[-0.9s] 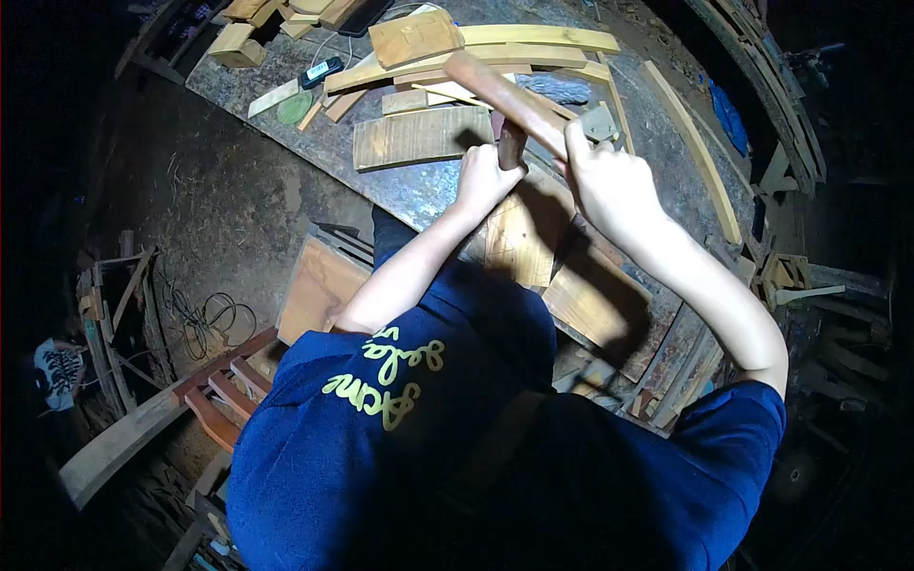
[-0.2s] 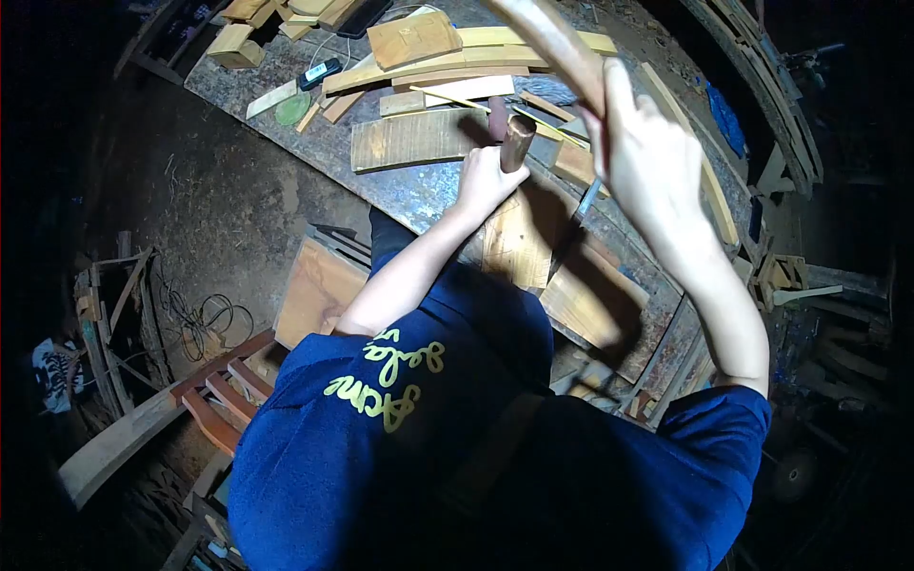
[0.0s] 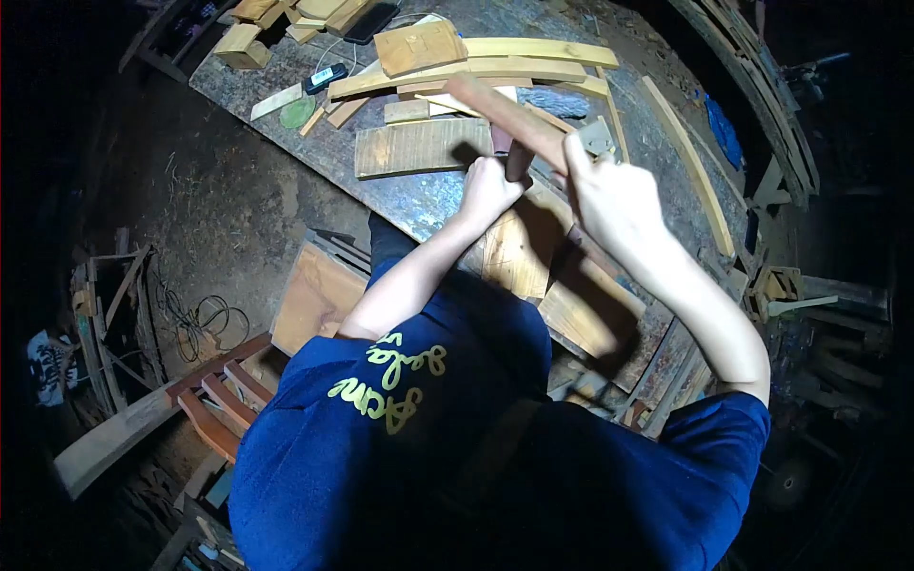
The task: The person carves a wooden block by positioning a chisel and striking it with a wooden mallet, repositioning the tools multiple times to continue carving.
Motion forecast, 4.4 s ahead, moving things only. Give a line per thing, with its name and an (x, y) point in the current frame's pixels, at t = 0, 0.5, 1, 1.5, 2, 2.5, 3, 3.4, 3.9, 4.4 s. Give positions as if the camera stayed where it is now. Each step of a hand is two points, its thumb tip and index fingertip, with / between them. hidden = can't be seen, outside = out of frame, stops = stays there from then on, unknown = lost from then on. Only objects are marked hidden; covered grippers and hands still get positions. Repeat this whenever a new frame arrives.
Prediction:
wooden-handled chisel: (517, 164) (520, 162) (521, 161) (524, 164) (524, 165) (522, 170) (510, 162) (463, 170) (463, 164) (479, 156)
curved reddish-brown wooden mallet stick: (526, 128) (536, 121) (731, 101) (647, 34) (638, 37) (582, 34) (576, 51) (652, 180) (607, 250) (609, 252)
left hand: (526, 178)/(511, 176) (524, 184)/(510, 181) (530, 183)/(516, 181) (533, 183)/(518, 181) (532, 182)/(515, 180) (528, 187)/(515, 184) (516, 180)/(506, 178) (483, 179)/(475, 183) (487, 170)/(483, 176) (501, 166)/(488, 169)
right hand: (564, 180)/(578, 139) (578, 184)/(599, 149) (715, 82)/(721, 47) (591, 15)/(588, 20) (602, 14)/(581, 29) (543, 49)/(550, 59) (525, 52)/(536, 60) (626, 174)/(619, 177) (585, 254)/(577, 261) (587, 256)/(577, 263)

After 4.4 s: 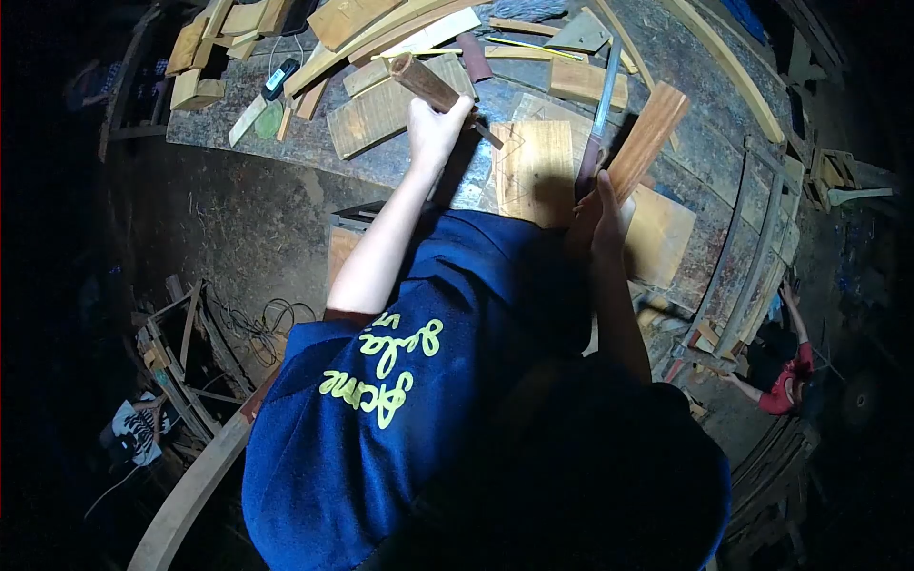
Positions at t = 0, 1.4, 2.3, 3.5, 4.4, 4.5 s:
wooden-handled chisel: (441, 97) (463, 101) (452, 89) (460, 79) (451, 107) (448, 107)
left hand: (469, 100)/(459, 107) (488, 106)/(479, 115) (474, 92)/(468, 104) (483, 84)/(476, 91) (477, 108)/(467, 116) (475, 109)/(465, 114)

